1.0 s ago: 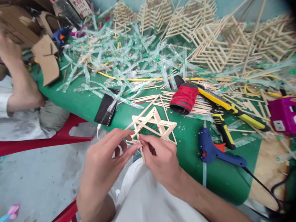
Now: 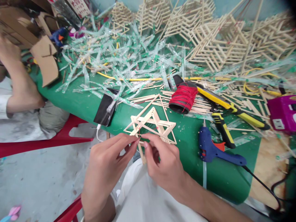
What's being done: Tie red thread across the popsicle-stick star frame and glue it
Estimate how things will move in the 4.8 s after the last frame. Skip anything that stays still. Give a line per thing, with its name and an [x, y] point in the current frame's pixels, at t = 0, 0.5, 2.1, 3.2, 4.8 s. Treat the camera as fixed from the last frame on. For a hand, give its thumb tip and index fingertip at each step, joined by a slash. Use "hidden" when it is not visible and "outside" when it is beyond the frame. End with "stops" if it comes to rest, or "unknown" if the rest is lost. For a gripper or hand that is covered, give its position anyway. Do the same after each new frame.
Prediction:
left hand: [136, 143]/[138, 145] [133, 140]/[136, 142] [135, 138]/[139, 136] [131, 138]/[134, 139] [131, 136]/[132, 139]
right hand: [147, 145]/[140, 137] [141, 153]/[133, 138] [155, 174]/[143, 158] unknown

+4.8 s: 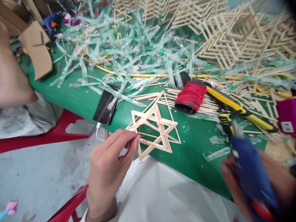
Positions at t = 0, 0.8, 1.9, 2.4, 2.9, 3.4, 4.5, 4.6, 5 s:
wooden stick star frame with red thread: [153, 129] [148, 130] [145, 131] [146, 131] stops
left hand: [136, 138]/[138, 142] [132, 142]/[137, 143] [128, 143]/[131, 144] [122, 146]/[123, 148] [116, 141]/[119, 149] [115, 144]/[116, 149] [129, 143]/[131, 148] [126, 143]/[127, 149] [111, 136]/[115, 152]

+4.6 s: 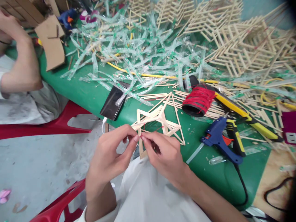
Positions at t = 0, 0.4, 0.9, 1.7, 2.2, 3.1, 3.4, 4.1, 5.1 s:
left hand: [136, 137]/[136, 143] [122, 129]/[124, 145] [132, 134]/[134, 134] [129, 136]/[127, 141] [128, 131]/[128, 144] [135, 144]/[134, 151] [130, 142]/[132, 146] [138, 139]/[143, 134] [145, 134]/[148, 135]
right hand: [145, 138]/[140, 139] [146, 138]/[140, 138] [145, 138]/[140, 139] [145, 138]/[140, 139] [146, 139]/[140, 139] [146, 139]/[140, 139] [146, 138]/[140, 140] [147, 138]/[141, 140] [153, 136]/[148, 138]

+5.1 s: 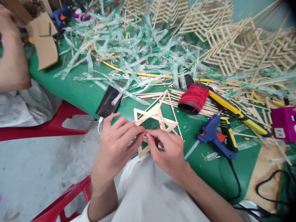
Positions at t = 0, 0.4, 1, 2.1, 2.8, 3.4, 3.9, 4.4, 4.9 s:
wooden stick star frame with red thread: [154, 126] [158, 128] [168, 130] [177, 130] [172, 127] [172, 127] [170, 127] [167, 127] [168, 129]
left hand: [141, 133]/[145, 133] [149, 131]/[152, 133] [163, 138]/[160, 141] [160, 139]/[164, 144] [159, 138]/[166, 140] [160, 142]/[165, 136] [157, 134]/[161, 134] [156, 136]/[159, 137] [161, 140]/[165, 143]
right hand: [149, 135]/[145, 136] [156, 133]/[153, 135] [169, 137]/[165, 138] [207, 166]/[205, 157] [166, 136]/[155, 134] [166, 136]/[157, 138] [165, 137]/[157, 136] [166, 141]/[158, 137] [173, 139]/[166, 137]

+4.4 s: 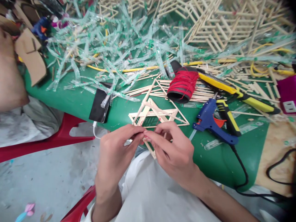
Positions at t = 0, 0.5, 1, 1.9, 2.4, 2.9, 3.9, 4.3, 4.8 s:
wooden stick star frame with red thread: [154, 122] [155, 124] [154, 123] [154, 123] [154, 123] [154, 123] [155, 117] stops
left hand: [144, 133]/[147, 134] [149, 136]/[153, 139] [153, 135]/[152, 138] [146, 132]/[151, 132] [148, 134]/[153, 132] [148, 132]/[152, 129] [147, 129]/[151, 125] [147, 134]/[146, 124] [150, 128]/[144, 139]
right hand: [154, 136]/[145, 134] [162, 133]/[151, 132] [160, 135]/[155, 125] [158, 133]/[157, 126] [158, 131]/[155, 127] [159, 132]/[152, 122] [148, 127]/[148, 133] [146, 125]/[149, 134] [147, 127]/[149, 137]

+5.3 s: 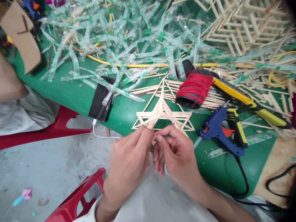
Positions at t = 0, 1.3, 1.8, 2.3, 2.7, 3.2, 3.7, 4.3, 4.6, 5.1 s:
wooden stick star frame with red thread: [163, 122] [164, 123] [166, 125] [171, 128] [169, 127] [170, 128] [170, 127] stops
left hand: [149, 135]/[150, 145] [150, 142]/[154, 144] [153, 142]/[157, 144] [154, 140]/[158, 144] [156, 140]/[160, 144] [155, 139]/[159, 144] [154, 138]/[158, 145] [155, 142]/[160, 148] [155, 144]/[161, 147] [154, 143]/[158, 143]

